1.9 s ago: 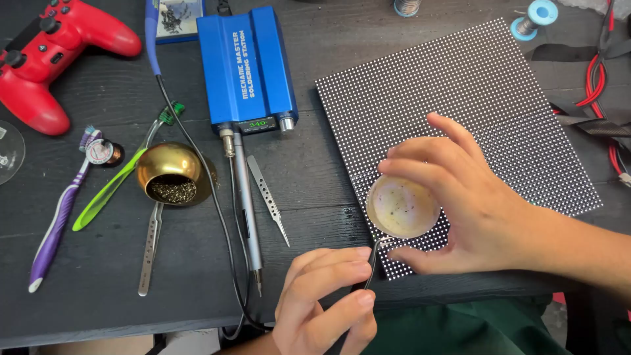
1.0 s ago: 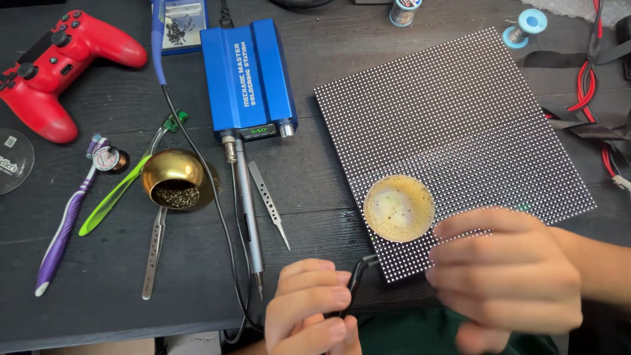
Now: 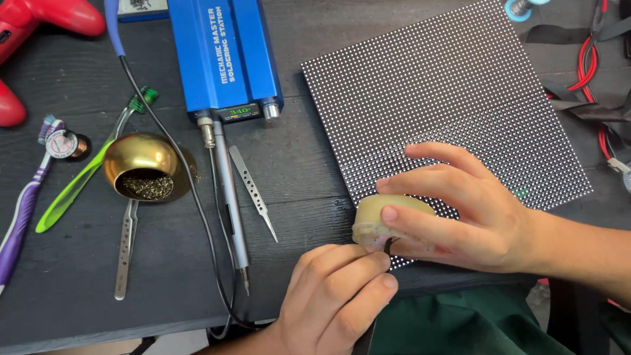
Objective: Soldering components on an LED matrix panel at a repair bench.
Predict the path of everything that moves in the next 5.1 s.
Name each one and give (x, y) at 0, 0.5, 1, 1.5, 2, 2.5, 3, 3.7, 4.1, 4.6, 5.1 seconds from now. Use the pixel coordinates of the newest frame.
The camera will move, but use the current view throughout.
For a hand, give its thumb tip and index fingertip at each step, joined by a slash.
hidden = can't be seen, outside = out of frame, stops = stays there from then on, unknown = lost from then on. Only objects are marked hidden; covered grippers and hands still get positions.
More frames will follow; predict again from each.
round tub of yellow flux: (392, 221) (390, 222) (389, 223) (390, 218) (407, 132) (395, 124) stops
black curved tweezers: (379, 298) (380, 304) (382, 307) (373, 287) (365, 281) (358, 265) (352, 257) hidden hidden (351, 256) (357, 258)
left hand: (377, 295)/(388, 279) (387, 285)/(397, 276) (388, 290)/(400, 279) (375, 309)/(378, 295) (382, 317)/(363, 300) (371, 283)/(361, 281) (369, 278)/(359, 281) (366, 273)/(355, 278) (370, 288)/(357, 285) (365, 274)/(356, 273) (367, 270)/(361, 274)
right hand: (386, 241)/(391, 217) (386, 238)/(385, 216) (390, 239)/(384, 220) (379, 233)/(386, 206) (397, 173)/(425, 85) (415, 201)/(424, 167) (382, 228)/(365, 218) (387, 251)/(362, 238) (395, 250)/(378, 234) (430, 247)/(452, 222) (450, 271)/(440, 226)

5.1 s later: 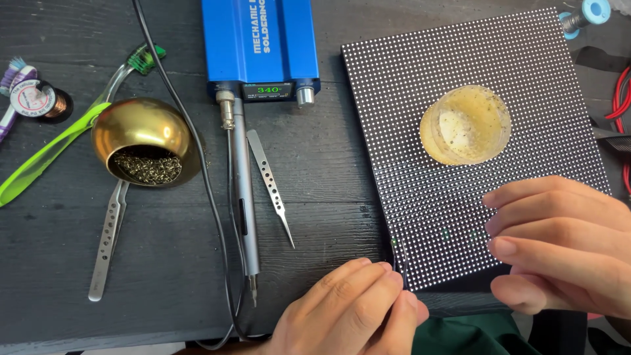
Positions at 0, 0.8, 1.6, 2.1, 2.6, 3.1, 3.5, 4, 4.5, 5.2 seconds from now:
round tub of yellow flux: (465, 125) (453, 188) (426, 226) (423, 227) (423, 228) (424, 227) (424, 228) (424, 230) (430, 223) (431, 228)
black curved tweezers: (403, 276) (409, 299) (422, 274) (420, 272) (422, 274) (421, 273) (420, 274) (423, 276) (416, 290) (423, 280)
left hand: (415, 293)/(409, 297) (417, 325)/(405, 304) (418, 299)/(424, 285) (416, 298)/(420, 283) (419, 306)/(422, 288) (421, 301)/(421, 285) (418, 305)/(421, 287) (420, 305)/(423, 287) (417, 318)/(415, 303) (418, 307)/(424, 296)
right hand: (507, 301)/(497, 248) (458, 234)/(509, 191) (471, 269)/(476, 275) (463, 269)/(467, 271) (466, 267)/(464, 270) (468, 268)/(465, 271) (466, 267)/(464, 270) (466, 269)/(460, 270) (469, 259)/(485, 258) (442, 254)/(484, 272)

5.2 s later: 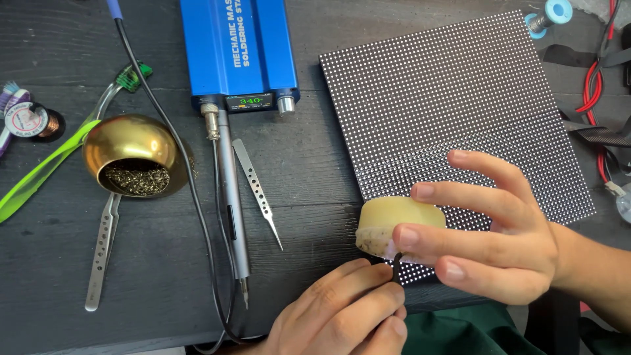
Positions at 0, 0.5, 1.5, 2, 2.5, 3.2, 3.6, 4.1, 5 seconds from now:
round tub of yellow flux: (399, 228) (396, 230) (397, 229) (423, 197) (442, 129) stops
black curved tweezers: (396, 278) (398, 274) (395, 279) (386, 298) (388, 284) (388, 278) (389, 293) (388, 292) (385, 300)
left hand: (393, 305)/(397, 293) (398, 296)/(403, 301) (395, 311)/(398, 309) (394, 331)/(383, 329) (408, 313)/(391, 311) (407, 297)/(392, 303) (405, 319)/(389, 316) (405, 318)/(387, 317) (399, 334)/(384, 327)
right hand: (415, 252)/(447, 267) (420, 259)/(438, 270) (433, 259)/(434, 265) (427, 242)/(471, 191) (436, 162)/(469, 90) (465, 342)/(412, 271) (468, 343)/(413, 270) (424, 232)/(438, 217) (488, 300)/(464, 255)

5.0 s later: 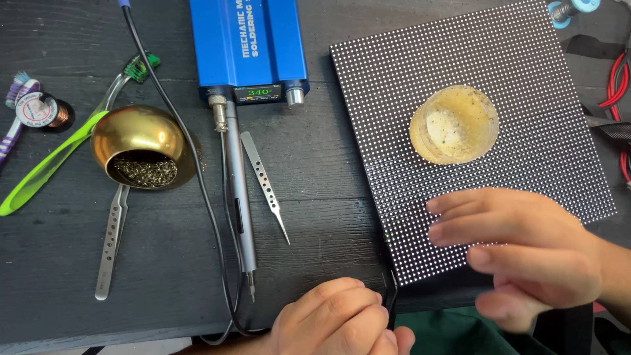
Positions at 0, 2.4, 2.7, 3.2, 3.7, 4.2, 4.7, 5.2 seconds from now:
black curved tweezers: (390, 301) (365, 201) stops
blue and yellow soldering iron: (124, 3) (124, 3) (124, 3) outside (321, 253) (355, 287) (316, 271) (294, 252)
blue solder spool with label: hidden outside outside outside outside outside outside (609, 13)
left hand: (405, 337)/(389, 330) (54, 138)/(86, 191) outside outside (327, 291)/(324, 275) outside (325, 310)/(335, 291) (300, 262)/(306, 265)
right hand: (498, 306)/(475, 259) (585, 300)/(604, 245) outside outside outside outside outside unknown

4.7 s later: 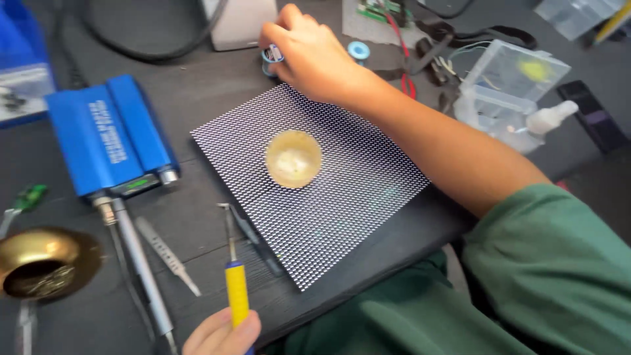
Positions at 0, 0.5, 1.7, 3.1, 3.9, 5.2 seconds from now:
blue and yellow soldering iron: (240, 311) (247, 310) (240, 337) (243, 334) (245, 333) (273, 327)
blue solder spool with label: (273, 61) (326, 81) (348, 257) (347, 259) (348, 259) (340, 166)
left hand: (247, 338)/(252, 319) (255, 317)/(258, 316) outside outside outside outside/(284, 330)
right hand: (274, 68)/(266, 45) (309, 83)/(312, 52) (328, 270)/(343, 240) (329, 270)/(344, 244) (330, 270)/(346, 243) (339, 171)/(329, 155)

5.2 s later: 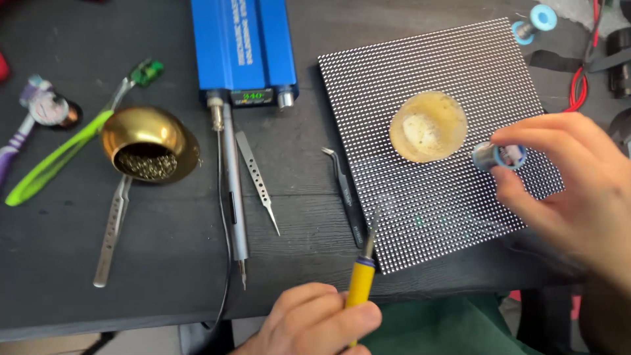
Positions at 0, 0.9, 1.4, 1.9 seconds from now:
blue and yellow soldering iron: (356, 304) (366, 301) stops
blue solder spool with label: (498, 156) (468, 158) stops
right hand: (499, 161)/(499, 137) (378, 246)/(365, 227) (369, 240)/(363, 224) (364, 242)/(359, 225)

